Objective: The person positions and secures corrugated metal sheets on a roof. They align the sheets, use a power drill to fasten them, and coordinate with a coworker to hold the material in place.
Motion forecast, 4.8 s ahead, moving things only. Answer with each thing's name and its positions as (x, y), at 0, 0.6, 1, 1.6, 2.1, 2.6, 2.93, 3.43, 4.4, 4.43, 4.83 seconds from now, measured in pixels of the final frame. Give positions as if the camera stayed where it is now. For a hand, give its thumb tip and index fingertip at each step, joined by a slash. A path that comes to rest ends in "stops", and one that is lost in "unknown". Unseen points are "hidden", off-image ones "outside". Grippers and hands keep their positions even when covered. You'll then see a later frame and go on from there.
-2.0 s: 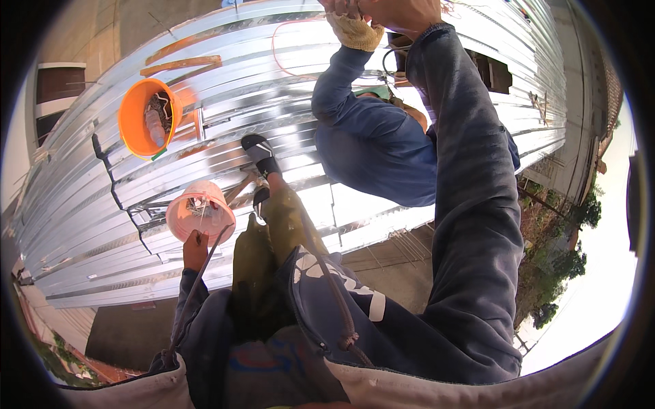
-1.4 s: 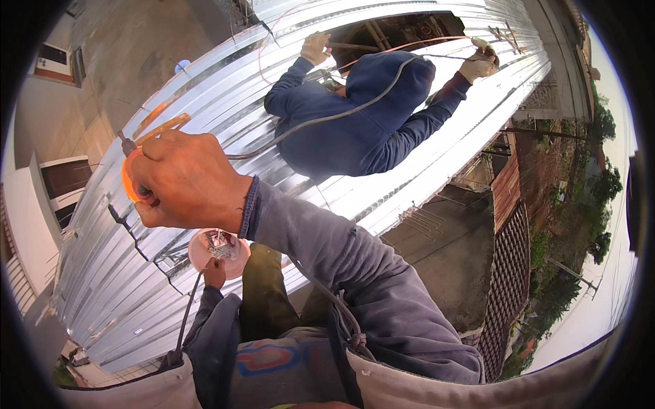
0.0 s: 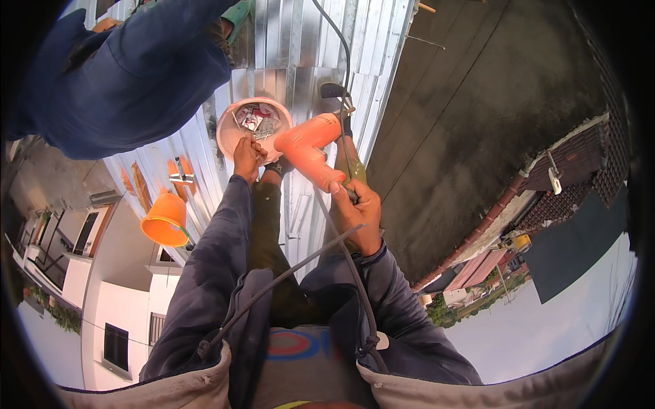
orange power drill: (305, 141) (309, 168) (296, 171) (348, 132) (333, 140) (303, 108) (285, 81) (279, 84) stops
pale pink bucket: (254, 130) (272, 131) (280, 133) (267, 132) stops
clear plastic bag of screws: hidden hidden hidden hidden (280, 120) (280, 120) (280, 120) (278, 133) (284, 146) (284, 147) (284, 153)
left hand: (250, 136)/(256, 141) (272, 136)/(280, 146) (297, 151)/(298, 153) (275, 143)/(272, 139) (281, 135)/(278, 133) (279, 132)/(283, 133) (278, 137)/(282, 139) (285, 158)/(285, 155) (284, 157)/(282, 150) (283, 156)/(282, 152) (285, 163)/(287, 161)
right hand: (334, 186)/(346, 204) (316, 211)/(329, 216) (344, 193)/(350, 170) (355, 163)/(363, 125) (349, 167)/(347, 132) (320, 128)/(313, 101) (304, 92)/(287, 77) (279, 130)/(284, 123) (273, 122)/(272, 129) stops

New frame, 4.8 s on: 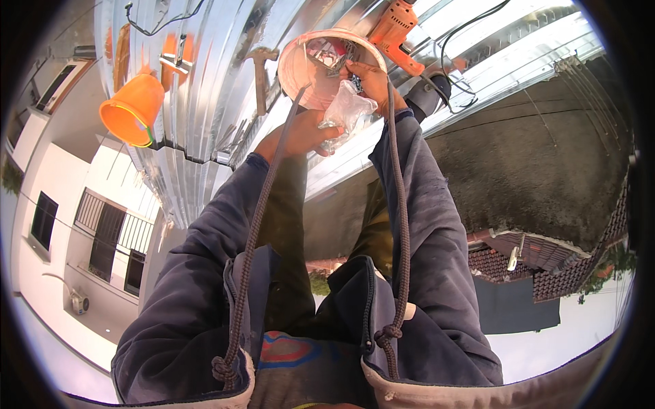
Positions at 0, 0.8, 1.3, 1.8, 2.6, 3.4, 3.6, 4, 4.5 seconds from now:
orange power drill: (394, 30) (394, 30) (395, 27) (394, 33) (439, 148) (408, 227) (419, 235) (428, 227) (475, 196)
pale pink bucket: (332, 70) (332, 70) (330, 71) (311, 73) (192, 68) hidden hidden hidden hidden
clear plastic bag of screws: (345, 112) (354, 65) (354, 65) hidden hidden hidden hidden hidden hidden
handful of metal screws: (346, 72) (334, 100) hidden hidden hidden (455, 123) (473, 124) (487, 145) hidden
left hand: (345, 130)/(342, 123) (321, 75)/(344, 84) (297, 63)/(292, 83) (282, 83)/(291, 96) (184, 72)/(187, 77) (486, 109)/(469, 122) (504, 112)/(478, 124) (515, 135)/(497, 137) (533, 99)/(518, 107)
right hand: (348, 63)/(341, 72) (343, 90)/(341, 87) (391, 58)/(407, 48) (385, 51)/(395, 51) (428, 193)/(429, 163) (379, 295)/(418, 254) (396, 301)/(428, 263) (406, 296)/(442, 249) (462, 289)/(488, 225)

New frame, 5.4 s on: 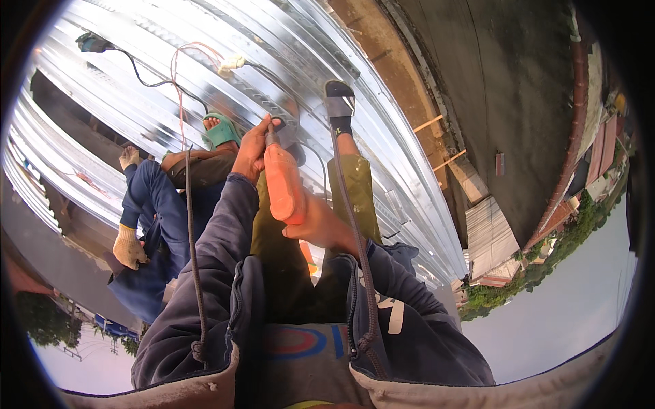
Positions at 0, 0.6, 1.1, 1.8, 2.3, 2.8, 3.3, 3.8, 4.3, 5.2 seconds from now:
orange power drill: (285, 184) (315, 163) (298, 172) (331, 153) (329, 153) (320, 142) (360, 112) (372, 96) (359, 111) (372, 108)
left hand: (267, 114)/(278, 123) (300, 110)/(308, 118) (288, 118)/(301, 124) (313, 111)/(325, 116) (307, 114)/(320, 117) (302, 112)/(314, 113) (343, 87)/(352, 88) (350, 80)/(358, 80) (345, 82)/(345, 83) (339, 69)/(354, 62)
right hand: (286, 229)/(288, 193) (309, 196)/(322, 162) (298, 206)/(308, 170) (329, 186)/(330, 171) (334, 185)/(332, 173) (329, 169)/(327, 152) (360, 138)/(363, 120) (371, 118)/(370, 109) (352, 133)/(361, 117) (368, 129)/(375, 114)

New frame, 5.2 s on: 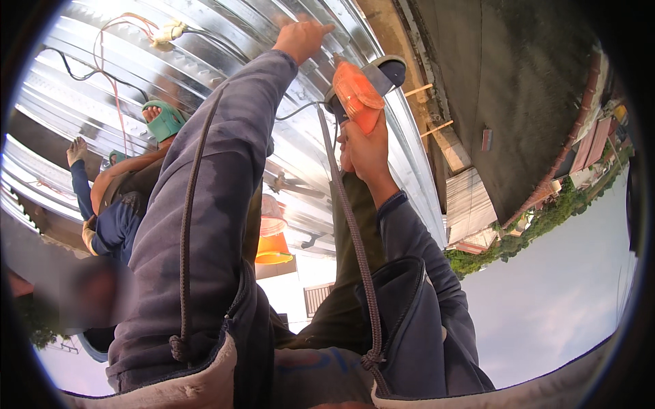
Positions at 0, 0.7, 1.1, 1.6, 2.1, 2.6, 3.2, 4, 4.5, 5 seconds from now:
orange power drill: (357, 94) (368, 89) (365, 86) (361, 87) (358, 88) (360, 85) (330, 100) (294, 233) (266, 213) (240, 208)
left hand: (313, 33)/(337, 24) (314, 32)/(337, 26) (316, 31)/(338, 26) (317, 32)/(339, 26) (318, 31)/(338, 26) (317, 32)/(338, 26) (295, 36)/(296, 45) (190, 97)/(206, 123) (184, 92)/(198, 118) (181, 112)/(197, 136)
right hand: (349, 126)/(360, 102) (359, 114)/(365, 98) (356, 114)/(365, 95) (351, 114)/(365, 91) (351, 114)/(365, 91) (350, 110)/(365, 88) (326, 132)/(349, 95) (290, 277)/(290, 230) (266, 258)/(264, 210) (242, 256)/(242, 206)

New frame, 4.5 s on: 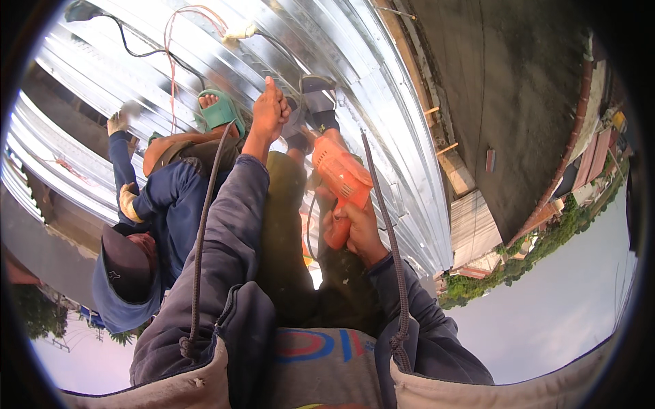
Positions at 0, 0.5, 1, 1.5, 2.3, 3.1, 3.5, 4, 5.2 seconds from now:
orange power drill: (342, 176) (324, 167) (345, 165) (339, 170) (351, 186) (359, 181) (357, 169) (333, 140) (336, 117)
handful of metal screws: hidden hidden (272, 102) (280, 106) (291, 122) (302, 132) hidden hidden hidden
left hand: (267, 78)/(276, 101) (262, 93)/(272, 117) (258, 71)/(269, 94) (279, 86)/(283, 95) (303, 105)/(310, 107) (310, 108)/(317, 122) (322, 100)/(334, 108) (333, 88)/(342, 95) (323, 98)/(322, 116)
right hand: (341, 212)/(337, 175) (323, 208)/(323, 169) (344, 205)/(338, 166) (340, 217)/(331, 182) (348, 230)/(343, 197) (359, 225)/(354, 195) (356, 211)/(354, 179) (322, 170)/(348, 137) (325, 135)/(351, 112)

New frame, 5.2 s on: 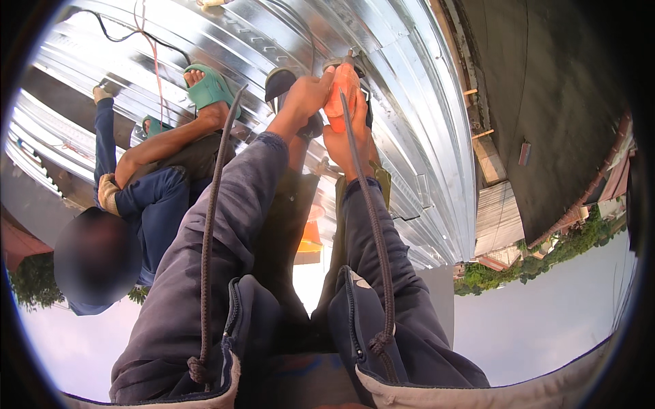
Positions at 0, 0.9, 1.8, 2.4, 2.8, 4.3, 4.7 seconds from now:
orange power drill: (343, 95) (321, 98) (325, 95) (323, 90) (352, 120) (418, 191) (409, 189)
handful of metal screws: hidden hidden hidden hidden (249, 99) (322, 148) (331, 153)
left hand: (326, 69)/(326, 92) (278, 90)/(288, 104) (282, 91)/(292, 103) (282, 80)/(297, 92) (243, 86)/(252, 92) (308, 129)/(329, 125) (316, 132)/(340, 123)
right hand: (325, 120)/(361, 89) (307, 128)/(338, 94) (315, 124)/(341, 89) (311, 115)/(332, 78) (362, 162)/(364, 106) (432, 246)/(419, 196) (426, 240)/(411, 189)

